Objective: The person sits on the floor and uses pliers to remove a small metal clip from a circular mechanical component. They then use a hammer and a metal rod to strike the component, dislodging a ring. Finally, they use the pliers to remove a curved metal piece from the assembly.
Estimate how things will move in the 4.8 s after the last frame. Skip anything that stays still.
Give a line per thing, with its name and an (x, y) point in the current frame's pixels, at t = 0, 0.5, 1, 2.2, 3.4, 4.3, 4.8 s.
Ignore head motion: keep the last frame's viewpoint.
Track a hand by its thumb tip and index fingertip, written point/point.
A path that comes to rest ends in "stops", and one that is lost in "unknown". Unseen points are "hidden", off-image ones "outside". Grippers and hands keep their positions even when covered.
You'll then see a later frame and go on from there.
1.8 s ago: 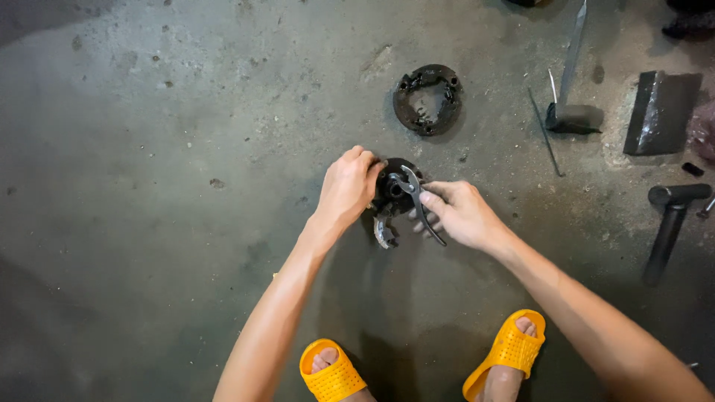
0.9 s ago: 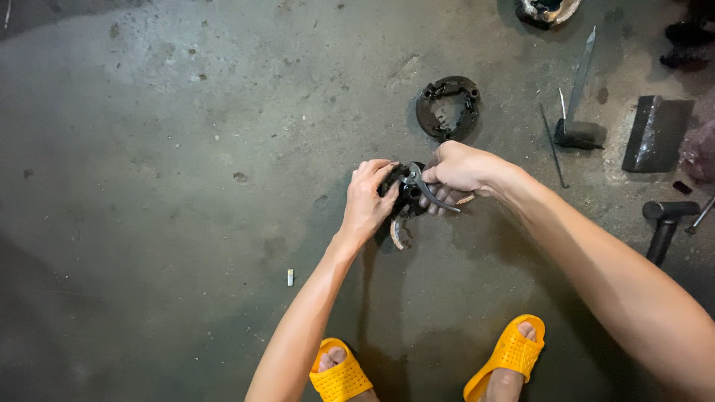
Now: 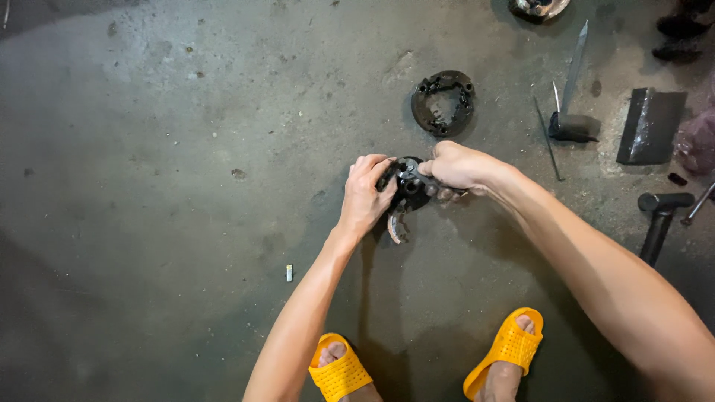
metal pliers with dark handles: (422, 179) (424, 168) (408, 158) (512, 203) (464, 167) (478, 162) (478, 168)
clutch assembly with pale shoes: (408, 190) (408, 187) (404, 186) (414, 195) (440, 173) (407, 166) (407, 166)
left hand: (397, 178)/(397, 161) (393, 176)/(382, 167) (393, 169)/(381, 160) (414, 114)/(413, 108) (458, 157)/(460, 156) (437, 167)/(433, 171) (439, 171)/(439, 176)
right hand: (427, 168)/(432, 183) (419, 148)/(417, 158) (417, 165)/(419, 175) (497, 209)/(495, 221) (469, 174)/(466, 200) (453, 174)/(453, 168) (462, 169)/(462, 180)

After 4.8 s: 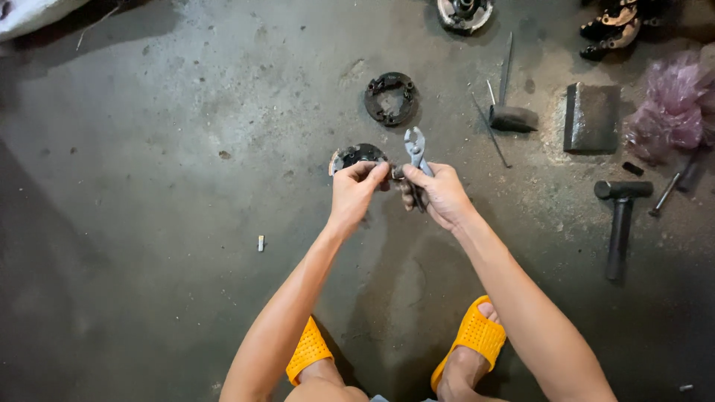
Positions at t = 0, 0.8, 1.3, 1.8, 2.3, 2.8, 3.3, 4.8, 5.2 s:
metal pliers with dark handles: (419, 163) (417, 162) (427, 157) (403, 136) (428, 196) (407, 201) (398, 206) (401, 202) (415, 142)
clutch assembly with pale shoes: (360, 165) (360, 165) (371, 188) (380, 194) (377, 194) (377, 200) (377, 207) (382, 214) (391, 206)
left hand: (384, 166)/(386, 172) (378, 174)/(376, 172) (352, 204)/(349, 199) (360, 213)/(357, 211) (372, 164)/(368, 163) (374, 185)/(371, 175) (372, 190)/(376, 179) (374, 196)/(377, 184) (376, 240)/(363, 178)
right hand: (403, 164)/(407, 175) (400, 169)/(403, 175) (423, 165)/(429, 179) (397, 150)/(404, 162) (422, 192)/(423, 212) (405, 190)/(402, 202) (396, 190)/(397, 204) (402, 191)/(412, 207) (414, 146)/(412, 156)

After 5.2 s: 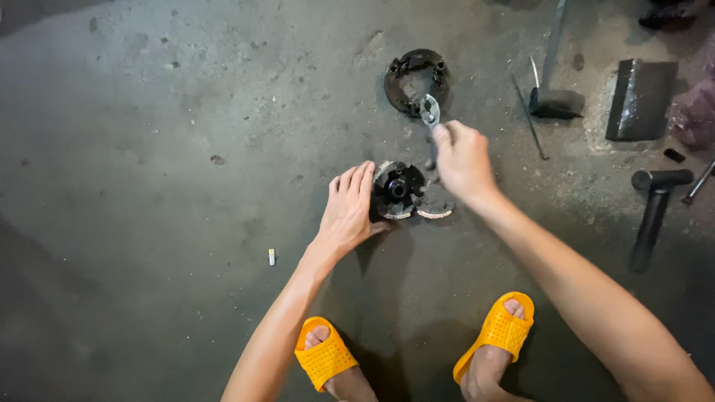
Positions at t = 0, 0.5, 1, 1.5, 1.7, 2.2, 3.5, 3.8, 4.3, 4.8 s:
metal pliers with dark handles: (433, 125) (452, 132) (474, 154) (470, 161) (462, 161) (457, 160) (466, 134) (444, 120) (474, 138) (476, 136)
clutch assembly with pale shoes: (398, 190) (383, 175) (383, 175) (383, 175) (383, 175) (383, 175) (389, 150) stops
left hand: (387, 228)/(372, 164) (378, 205)/(368, 160) (379, 129)/(380, 115) (369, 48)/(363, 52) (375, 48)/(368, 50) (407, 100)/(412, 71) (384, 181)/(377, 124) (391, 174)/(370, 122) (379, 70)/(378, 49) (427, 85)/outside
right hand: (433, 130)/(428, 140) (449, 148)/(444, 148) (468, 165)/(464, 170) (460, 170)/(458, 181) (453, 170)/(454, 183) (448, 166)/(451, 182) (451, 138)/(444, 137) (439, 131)/(438, 127) (484, 144)/(489, 154) (489, 142)/(492, 153)

